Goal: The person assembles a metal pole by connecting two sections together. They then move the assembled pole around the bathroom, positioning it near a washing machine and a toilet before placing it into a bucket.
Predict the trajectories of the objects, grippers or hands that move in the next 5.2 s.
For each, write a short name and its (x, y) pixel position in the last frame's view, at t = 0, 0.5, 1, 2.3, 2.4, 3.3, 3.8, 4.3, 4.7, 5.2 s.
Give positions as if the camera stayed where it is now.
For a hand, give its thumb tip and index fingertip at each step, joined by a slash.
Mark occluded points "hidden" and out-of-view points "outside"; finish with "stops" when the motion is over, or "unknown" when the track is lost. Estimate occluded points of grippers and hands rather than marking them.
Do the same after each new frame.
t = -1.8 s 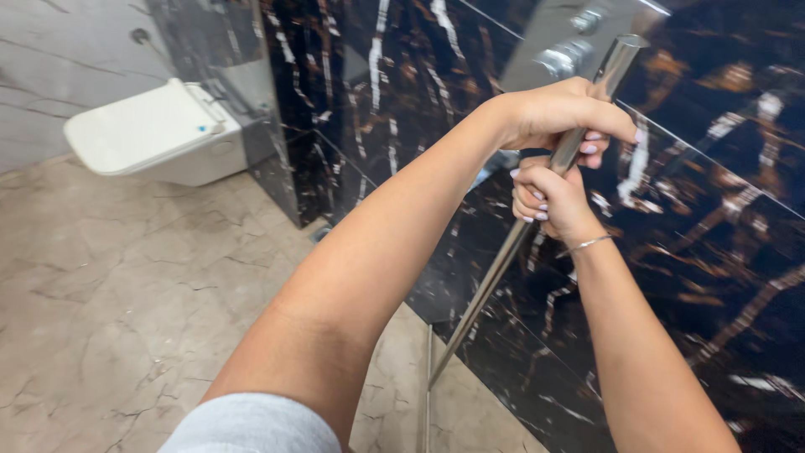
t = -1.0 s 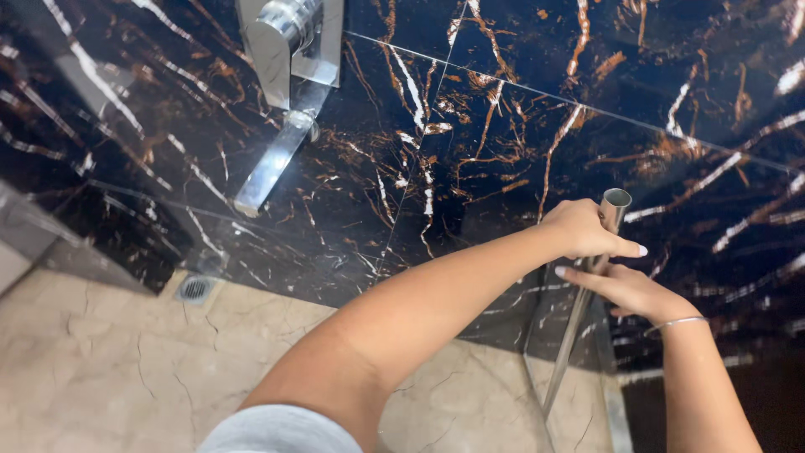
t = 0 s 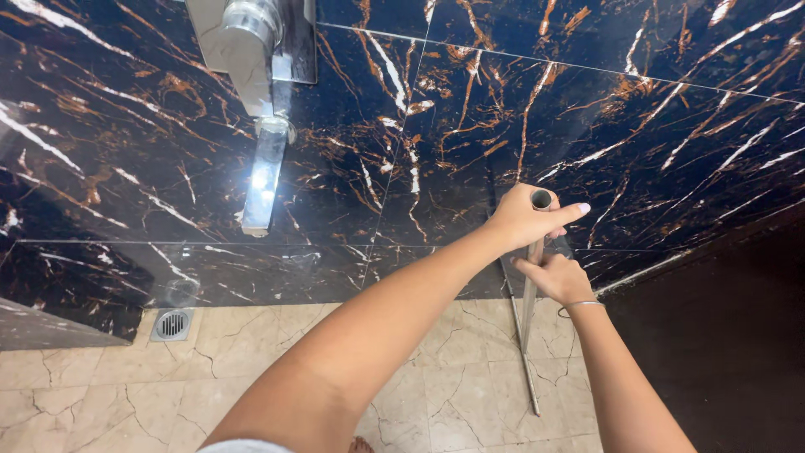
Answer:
long-handled steel floor squeegee: (530, 292) (473, 248) (338, 225) (326, 215) (362, 214) (347, 257) (155, 244) (330, 229) (346, 237) (169, 229)
left hand: (583, 211)/(549, 229) (481, 209)/(472, 226) (320, 176)/(317, 194) outside outside (342, 35)/(347, 68) outside (377, 3)/(373, 36) (372, 86)/(360, 108) outside/(75, 15)
right hand: (516, 262)/(533, 274) (464, 257)/(484, 263) (336, 232)/(363, 237) (319, 156)/(328, 185) (359, 158)/(365, 186) (329, 196)/(353, 213) (110, 159)/(158, 174) (330, 181)/(349, 191) (332, 177)/(357, 199) (110, 155)/(153, 170)

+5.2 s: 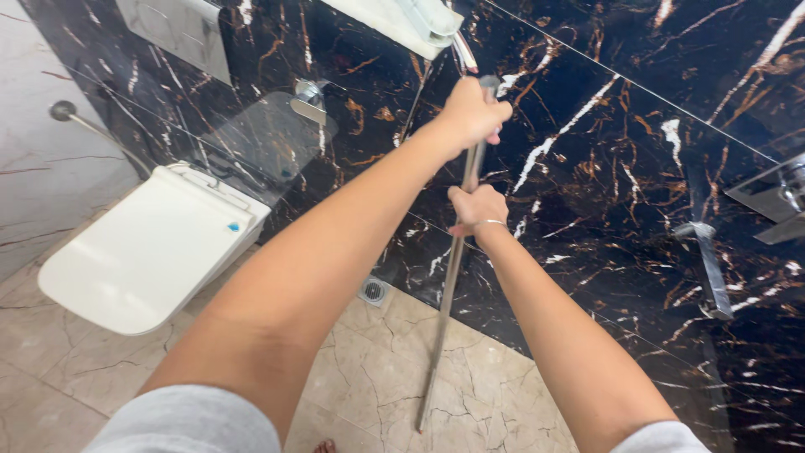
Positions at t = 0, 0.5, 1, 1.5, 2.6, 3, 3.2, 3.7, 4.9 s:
long-handled steel floor squeegee: (457, 249) (393, 227) (344, 232) (89, 277) outside outside outside outside outside
left hand: (507, 110)/(498, 116) (464, 60)/(447, 69) (421, 80)/(387, 101) outside/(53, 32) unknown
right hand: (453, 190)/(461, 207) (394, 161)/(399, 185) (341, 182)/(352, 201) (70, 208)/(103, 223) outside outside outside outside outside

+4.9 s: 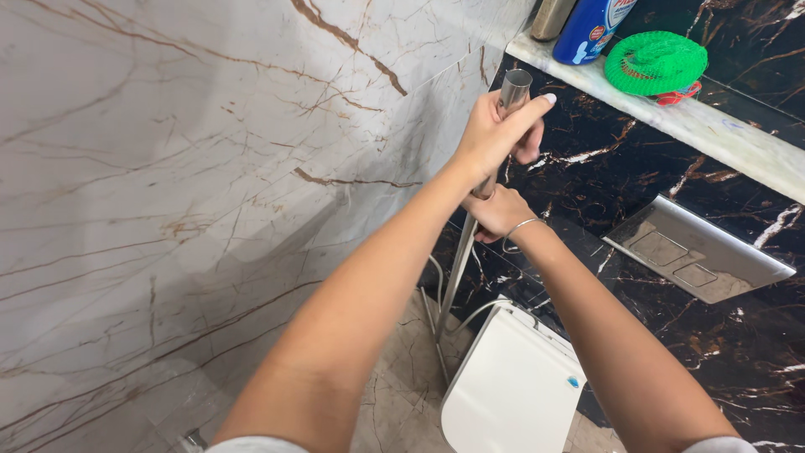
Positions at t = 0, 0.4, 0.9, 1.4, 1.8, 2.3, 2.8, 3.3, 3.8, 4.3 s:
long-handled steel floor squeegee: (467, 239) (436, 259) (320, 311) (338, 280) (352, 277) (274, 341) outside outside outside outside
left hand: (549, 94)/(525, 121) (487, 95)/(470, 140) (304, 97)/(295, 122) (397, 83)/(362, 104) (377, 101)/(353, 124) (194, 205)/(187, 231) outside outside outside outside
right hand: (460, 196)/(474, 216) (426, 219)/(437, 228) (288, 257)/(309, 267) (322, 228)/(344, 237) (328, 224)/(352, 233) (238, 302)/(270, 300) (112, 419)/(158, 400) outside outside outside

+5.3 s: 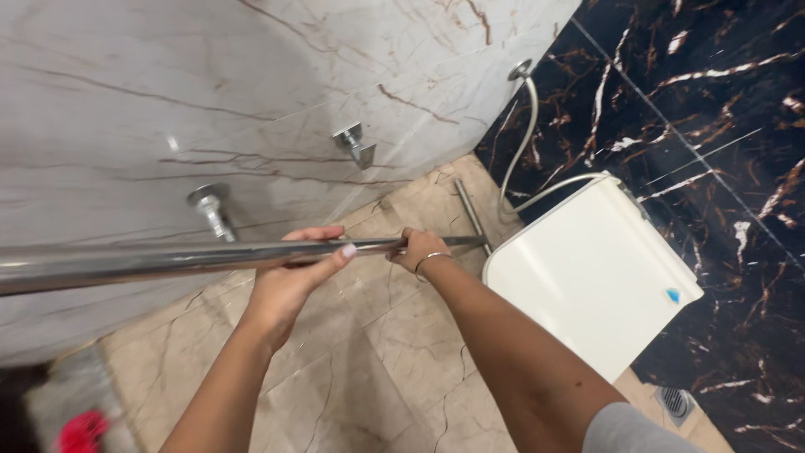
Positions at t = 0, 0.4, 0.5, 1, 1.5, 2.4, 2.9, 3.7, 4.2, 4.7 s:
long-handled steel floor squeegee: (375, 247) (390, 257) (392, 252) (299, 285) (391, 260) (435, 227) (273, 228) (382, 207) outside (513, 257)
left hand: (347, 254)/(340, 237) (364, 252)/(366, 252) (366, 250)/(368, 248) (215, 280)/(223, 284) (367, 257)/(363, 262) (443, 206)/(424, 204) (199, 201)/(204, 206) (432, 74)/(410, 9) (590, 248)/(556, 212) (452, 260)/(434, 247)
right hand: (387, 260)/(405, 244) (407, 259)/(418, 251) (409, 253)/(418, 248) (316, 295)/(329, 286) (396, 265)/(414, 239) (424, 241)/(439, 238) (291, 248)/(307, 238) unknown

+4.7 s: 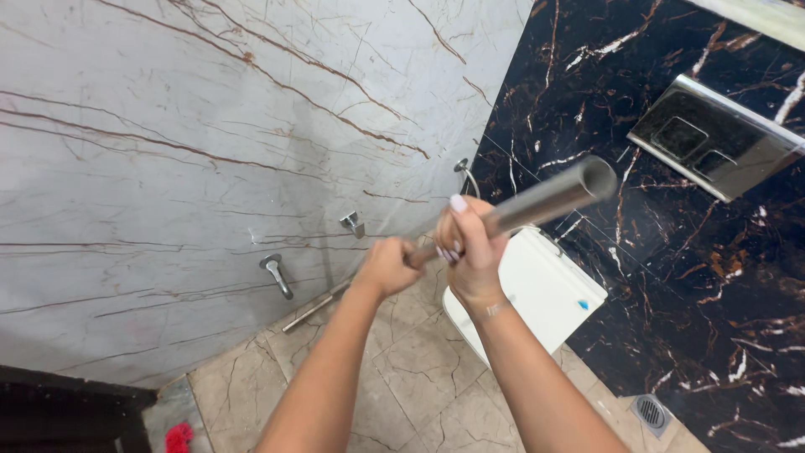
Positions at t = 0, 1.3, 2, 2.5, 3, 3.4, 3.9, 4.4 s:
long-handled steel floor squeegee: (423, 253) (602, 367) (357, 393) (437, 426) (658, 402) (582, 418) outside (449, 443)
left hand: (421, 272)/(413, 267) (557, 371)/(552, 361) (355, 377)/(347, 368) (421, 397)/(407, 393) (612, 382)/(586, 369) (540, 412)/(516, 400) outside (427, 420)/(421, 439)
right hand: (458, 200)/(465, 239) (731, 331)/(741, 378) (361, 410)/outside (479, 450)/outside outside (740, 383)/(783, 420) outside (499, 363)/(545, 390)

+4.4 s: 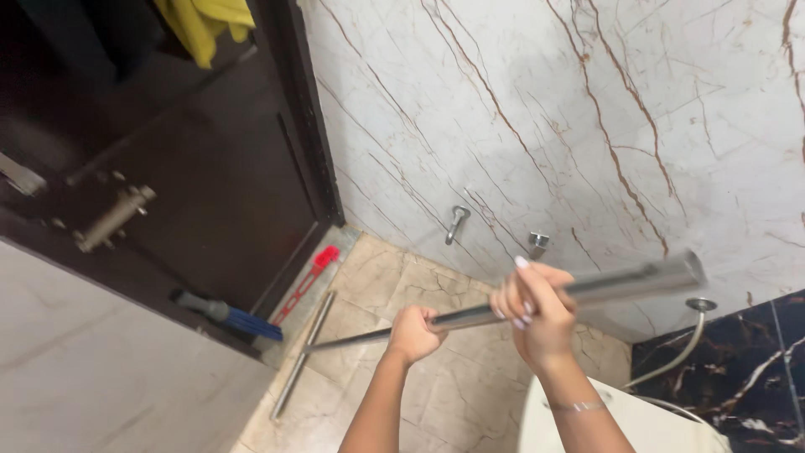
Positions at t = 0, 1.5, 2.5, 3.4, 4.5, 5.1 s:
long-handled steel floor squeegee: (447, 322) (484, 274) (619, 334) (772, 444) (613, 341) outside
left hand: (440, 330)/(426, 334) (483, 284)/(452, 280) (583, 332)/(563, 327) (689, 437)/(669, 411) (594, 339)/(577, 324) outside
right hand: (525, 262)/(538, 307) (564, 221)/(551, 262) (753, 291)/(763, 336) outside (681, 323)/(667, 359) outside

